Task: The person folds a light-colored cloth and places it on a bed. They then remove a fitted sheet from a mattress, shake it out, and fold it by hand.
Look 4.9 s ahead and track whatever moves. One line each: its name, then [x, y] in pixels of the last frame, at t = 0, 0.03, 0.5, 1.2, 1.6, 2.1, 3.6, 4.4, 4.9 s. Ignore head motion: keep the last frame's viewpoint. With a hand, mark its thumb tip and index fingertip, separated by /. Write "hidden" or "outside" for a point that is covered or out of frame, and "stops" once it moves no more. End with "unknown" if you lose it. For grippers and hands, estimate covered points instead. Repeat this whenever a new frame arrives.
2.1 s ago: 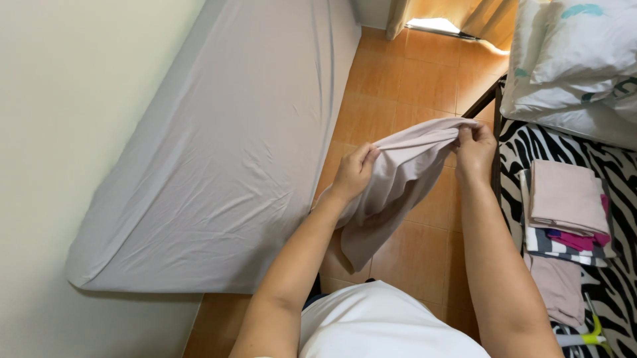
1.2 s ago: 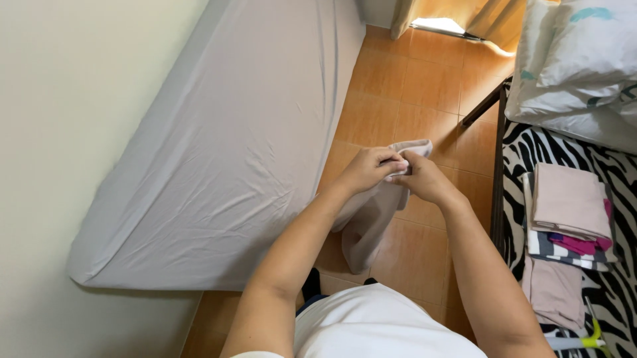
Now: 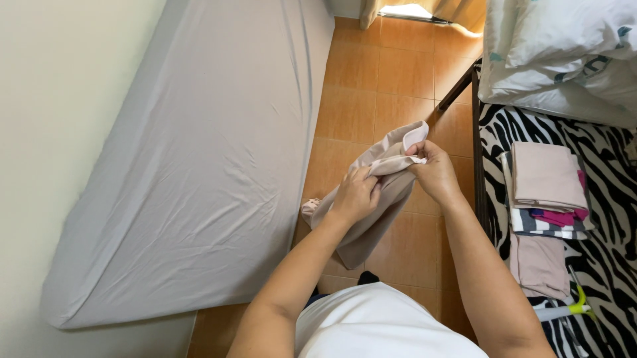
pale pink cloth: [378, 199] [380, 199] [376, 201] [376, 197] [366, 212] [372, 201] [368, 208] [379, 207] [375, 211]
left hand: [376, 189]/[375, 186] [377, 189]/[375, 184] [371, 180]/[368, 175] [364, 177]/[362, 177] [389, 193]/[377, 182] [361, 164]/[358, 163] [373, 150]/[371, 148] [374, 181]/[372, 160] [367, 192]/[383, 186]
right hand: [409, 164]/[409, 154] [409, 164]/[409, 155] [401, 164]/[403, 158] [408, 159]/[411, 144] [391, 165]/[401, 140] [396, 185]/[397, 154] [399, 188]/[377, 180] [410, 173]/[405, 169] [409, 165]/[406, 163]

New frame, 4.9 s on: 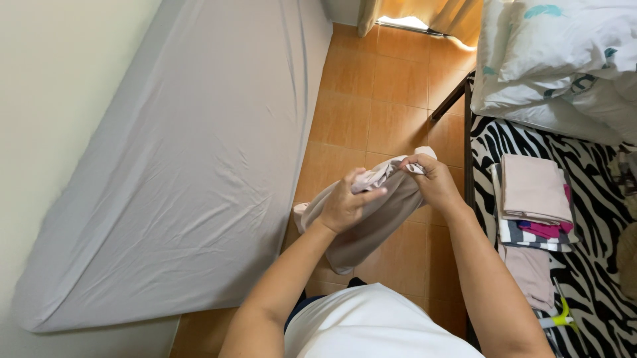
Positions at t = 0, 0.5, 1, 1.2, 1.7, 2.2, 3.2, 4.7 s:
pale pink cloth: [370, 214] [375, 215] [363, 217] [362, 215] [366, 208] [375, 208] [367, 207] [386, 204]
left hand: [363, 195]/[379, 189] [376, 207]/[375, 202] [371, 176]/[369, 174] [365, 177]/[367, 167] [358, 193]/[352, 182] [361, 190]/[360, 183] [354, 193]/[356, 178] [365, 194]/[369, 187]
right hand: [404, 170]/[401, 168] [409, 167]/[406, 165] [370, 195]/[382, 156] [385, 180]/[379, 171] [392, 164]/[395, 165] [410, 164]/[410, 164] [378, 172]/[386, 163] [414, 171]/[420, 167]

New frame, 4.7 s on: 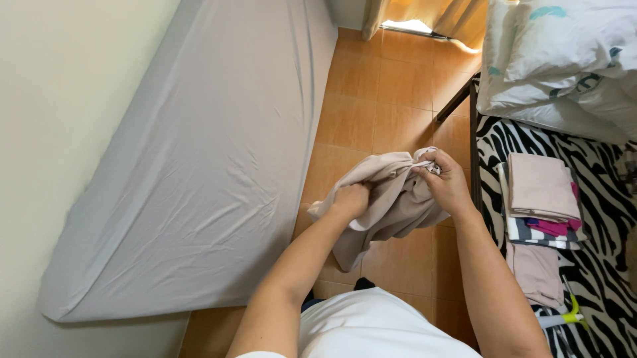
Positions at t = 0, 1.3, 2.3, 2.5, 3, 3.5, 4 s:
pale pink cloth: [386, 202] [372, 191] [379, 181] [379, 190] [370, 191] [363, 172] [357, 159]
left hand: [365, 193]/[370, 187] [338, 136]/[331, 130] [355, 102]/[361, 95] [361, 111]/[367, 106] [388, 143]/[387, 140] [356, 112]/[359, 108] [312, 91]/[316, 86]
right hand: [413, 168]/[419, 164] [413, 156]/[419, 150] [417, 175]/[426, 149] [417, 166]/[425, 149] [397, 171]/[395, 137] [398, 165]/[399, 152] [423, 157]/[437, 125]

